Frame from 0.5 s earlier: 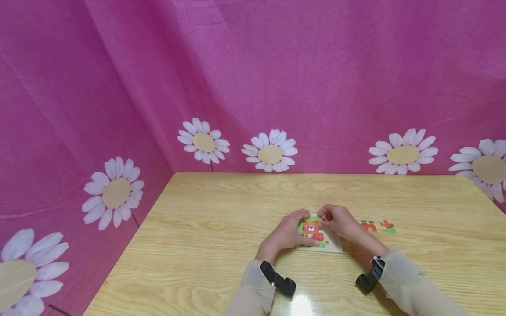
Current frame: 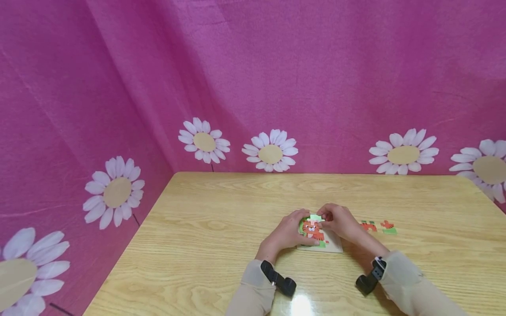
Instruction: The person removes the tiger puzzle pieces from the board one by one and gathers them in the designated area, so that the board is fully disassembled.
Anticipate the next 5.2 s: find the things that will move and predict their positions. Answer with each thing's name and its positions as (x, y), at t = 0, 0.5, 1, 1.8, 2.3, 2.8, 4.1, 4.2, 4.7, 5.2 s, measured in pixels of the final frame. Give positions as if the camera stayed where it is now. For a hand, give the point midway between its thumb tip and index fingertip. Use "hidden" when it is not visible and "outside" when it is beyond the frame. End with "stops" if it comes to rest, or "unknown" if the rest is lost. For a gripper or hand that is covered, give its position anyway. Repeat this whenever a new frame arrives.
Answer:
green and orange puzzle piece with tiger's ear: (316, 219) (316, 219) (315, 220) (318, 218) (324, 221) (334, 225) (353, 237) stops
right hand: (318, 217) (321, 216) (321, 215) (324, 214) (331, 215) (340, 219) (357, 231) stops

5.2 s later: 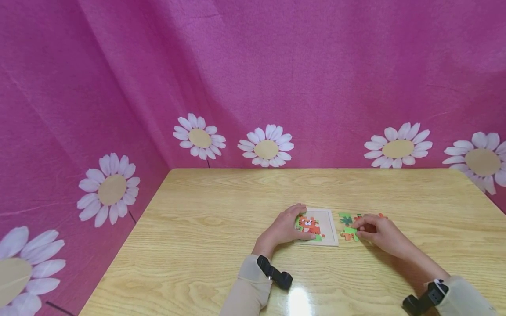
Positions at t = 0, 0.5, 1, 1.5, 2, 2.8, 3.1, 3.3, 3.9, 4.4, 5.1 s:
orange puzzle piece with tiger's face and body: (313, 226) (313, 226) (313, 226) (313, 226) (313, 226) (311, 225) (311, 225) (311, 225) (312, 225) (313, 225) (324, 225)
right hand: (352, 228) (352, 228) (347, 225) (331, 222) (315, 220) (312, 219) (313, 218) (314, 217) (315, 217) (316, 216) (327, 217)

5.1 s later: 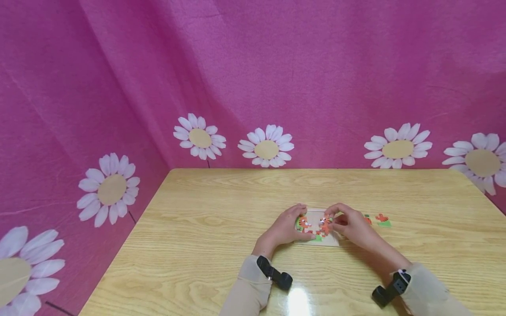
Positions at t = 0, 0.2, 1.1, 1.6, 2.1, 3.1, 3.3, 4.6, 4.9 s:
orange puzzle piece with tiger's face and body: (324, 226) (328, 226) (346, 229) (357, 231) (368, 233) (370, 234) (370, 234) hidden hidden
right hand: (327, 217) (330, 217) (346, 221) (357, 223) (367, 226) (368, 227) (368, 227) (338, 225) (325, 227)

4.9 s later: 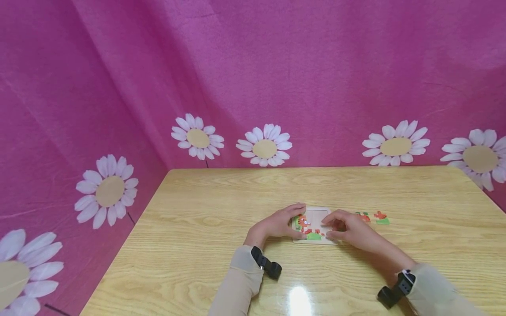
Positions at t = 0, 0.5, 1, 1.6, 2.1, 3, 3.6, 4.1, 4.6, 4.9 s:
green puzzle piece with tiger's paws: (314, 234) (313, 234) (313, 234) (313, 234) (315, 234) (322, 232) (332, 231) (341, 232) (352, 232) (358, 233)
right hand: (324, 225) (315, 229) (315, 229) (315, 229) (316, 226) (323, 223) (332, 223) (340, 224) (351, 223) (357, 223)

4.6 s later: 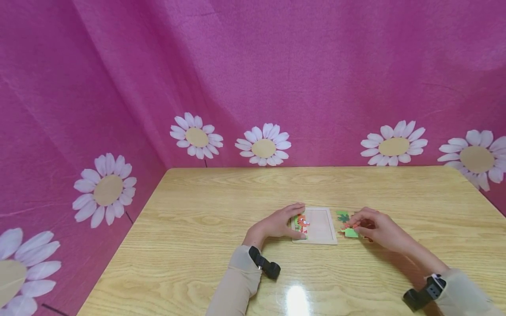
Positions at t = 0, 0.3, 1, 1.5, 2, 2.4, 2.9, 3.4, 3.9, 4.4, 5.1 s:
green puzzle piece with tiger's paws: (350, 232) (356, 232) (369, 233) (379, 235) (387, 235) stops
right hand: (349, 222) (355, 223) (367, 225) (377, 225) (385, 225) (386, 225) (384, 224) (376, 223) (365, 224) (340, 220) (306, 214)

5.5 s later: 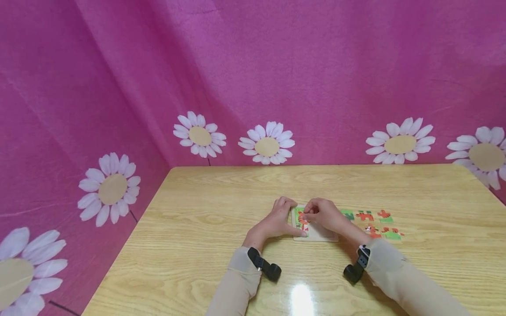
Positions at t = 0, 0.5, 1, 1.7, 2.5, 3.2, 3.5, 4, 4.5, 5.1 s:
light green corner puzzle piece with orange patch: (300, 212) (300, 211) (300, 211) (300, 210) (300, 210) (304, 211) (309, 213) (319, 218) (330, 226) (343, 232)
right hand: (305, 212) (305, 212) (305, 208) (304, 207) (304, 206) (308, 206) (313, 209) (322, 214) (333, 220) (345, 227)

